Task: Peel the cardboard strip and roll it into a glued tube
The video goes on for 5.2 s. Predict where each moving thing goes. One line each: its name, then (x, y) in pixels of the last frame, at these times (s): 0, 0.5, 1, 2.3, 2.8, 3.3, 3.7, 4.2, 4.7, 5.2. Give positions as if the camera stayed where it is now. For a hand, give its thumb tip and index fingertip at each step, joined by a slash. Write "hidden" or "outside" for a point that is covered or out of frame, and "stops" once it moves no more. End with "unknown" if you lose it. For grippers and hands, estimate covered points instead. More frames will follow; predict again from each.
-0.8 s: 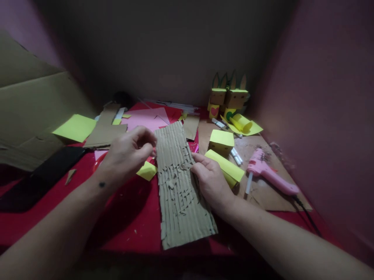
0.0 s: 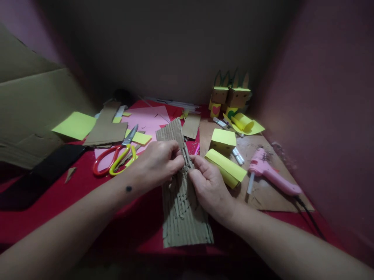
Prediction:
left hand: (180, 159)/(177, 164) (184, 157)/(180, 159) (177, 152)/(175, 156) (186, 155)/(178, 160) (181, 159)/(176, 162) (182, 158)/(178, 161) (176, 150)/(173, 156) (180, 155)/(176, 158) (184, 154)/(179, 158) (181, 150)/(178, 153)

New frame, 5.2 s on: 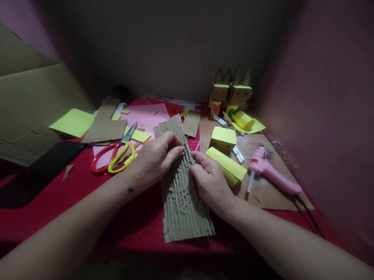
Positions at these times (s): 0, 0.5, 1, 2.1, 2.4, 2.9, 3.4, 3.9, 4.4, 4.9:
corrugated cardboard strip: (180, 176) (180, 176) (179, 178) (179, 180) (180, 181) (180, 180) (179, 179) (181, 183) stops
left hand: (180, 147)/(177, 150) (173, 141)/(172, 144) (179, 145)/(177, 151) (178, 147)/(177, 151) (179, 146)/(177, 151) (179, 146)/(177, 151) (178, 144)/(176, 150) (173, 144)/(175, 146) (179, 152)/(179, 151) (176, 148)/(175, 151)
right hand: (189, 167)/(178, 159) (188, 167)/(175, 148) (189, 167)/(176, 140) (188, 169)/(175, 141) (189, 170)/(176, 142) (187, 168)/(176, 142) (186, 165)/(176, 142) (187, 166)/(179, 150) (185, 169)/(182, 154) (185, 170)/(182, 155)

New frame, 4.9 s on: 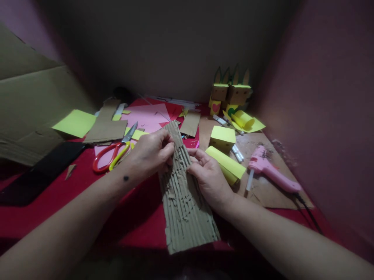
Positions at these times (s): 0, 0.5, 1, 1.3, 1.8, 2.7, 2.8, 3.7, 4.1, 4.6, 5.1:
corrugated cardboard strip: (181, 182) (181, 181) (180, 178) (180, 178) (180, 183) (181, 178) (181, 178) (167, 174) (159, 168) (157, 172) (158, 176)
left hand: (175, 147)/(175, 150) (178, 151)/(175, 158) (156, 141)/(153, 147) (175, 150)/(176, 149) (180, 155)/(181, 155) (181, 153)/(181, 154) (183, 153)/(182, 154) (170, 149)/(171, 155) (153, 160)/(151, 166) (158, 158)/(162, 160) (160, 160)/(156, 161)
right hand: (184, 169)/(181, 154) (185, 168)/(180, 154) (188, 165)/(185, 151) (188, 164)/(185, 149) (188, 168)/(184, 153) (189, 164)/(186, 148) (189, 165)/(186, 149) (174, 162)/(173, 145) (168, 154)/(167, 141) (164, 157)/(166, 146) (162, 158)/(167, 147)

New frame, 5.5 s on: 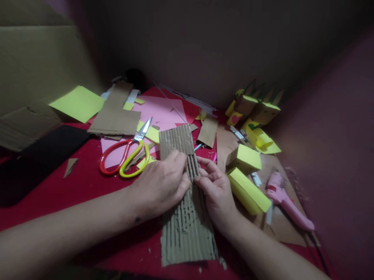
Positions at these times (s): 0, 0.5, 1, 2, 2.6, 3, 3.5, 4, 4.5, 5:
corrugated cardboard strip: (183, 193) (185, 194) (185, 195) (186, 193) (187, 197) (186, 204) (187, 200) (188, 198) (187, 193) (186, 195)
left hand: (184, 173)/(182, 175) (173, 152)/(172, 156) (183, 172)/(180, 174) (172, 151)/(169, 157) (187, 177)/(185, 174) (185, 173)/(182, 171) (185, 174)/(182, 175) (184, 160)/(178, 163) (182, 175)/(178, 176) (183, 175)/(182, 171)

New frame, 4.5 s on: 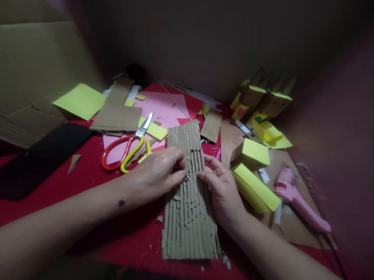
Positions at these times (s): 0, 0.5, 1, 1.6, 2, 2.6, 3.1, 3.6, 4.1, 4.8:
corrugated cardboard strip: (188, 189) (187, 191) (188, 191) (186, 191) (188, 192) (185, 197) (184, 200) (184, 203) (184, 202) (183, 206)
left hand: (183, 171)/(179, 171) (184, 171)/(183, 167) (185, 166)/(183, 167) (174, 143)/(176, 146) (186, 163)/(186, 164) (176, 147)/(175, 151) (182, 164)/(178, 167) (183, 158)/(178, 162) (174, 143)/(173, 143) (181, 148)/(175, 152)
right hand: (197, 171)/(198, 157) (193, 176)/(196, 159) (194, 176)/(193, 159) (194, 180)/(193, 162) (195, 180)/(193, 160) (193, 184)/(189, 163) (192, 186)/(186, 166) (191, 187)/(185, 165) (192, 188)/(185, 164) (192, 195)/(179, 165)

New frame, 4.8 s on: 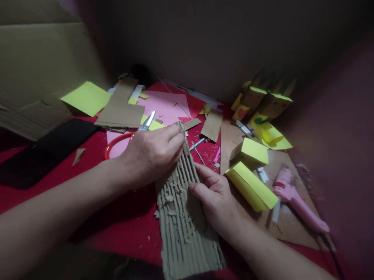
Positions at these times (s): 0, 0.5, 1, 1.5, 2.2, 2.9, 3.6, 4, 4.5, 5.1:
corrugated cardboard strip: (181, 199) (183, 198) (182, 196) (182, 197) (182, 196) (181, 200) (187, 197) (186, 195) (204, 154) (285, 104)
left hand: (182, 143)/(176, 148) (188, 155)/(187, 153) (187, 155)/(181, 158) (185, 154)/(183, 151) (179, 144)/(177, 146) (181, 153)/(177, 158) (188, 146)/(188, 145) (183, 134)/(179, 138) (180, 194)/(187, 191) (159, 178)/(166, 164)
right hand: (191, 189)/(179, 160) (191, 186)/(184, 152) (191, 188)/(184, 152) (189, 189)/(183, 152) (189, 188)/(184, 152) (187, 190)/(181, 152) (194, 182)/(189, 147) (194, 185)/(189, 150) (211, 156)/(213, 139) (245, 175)/(252, 159)

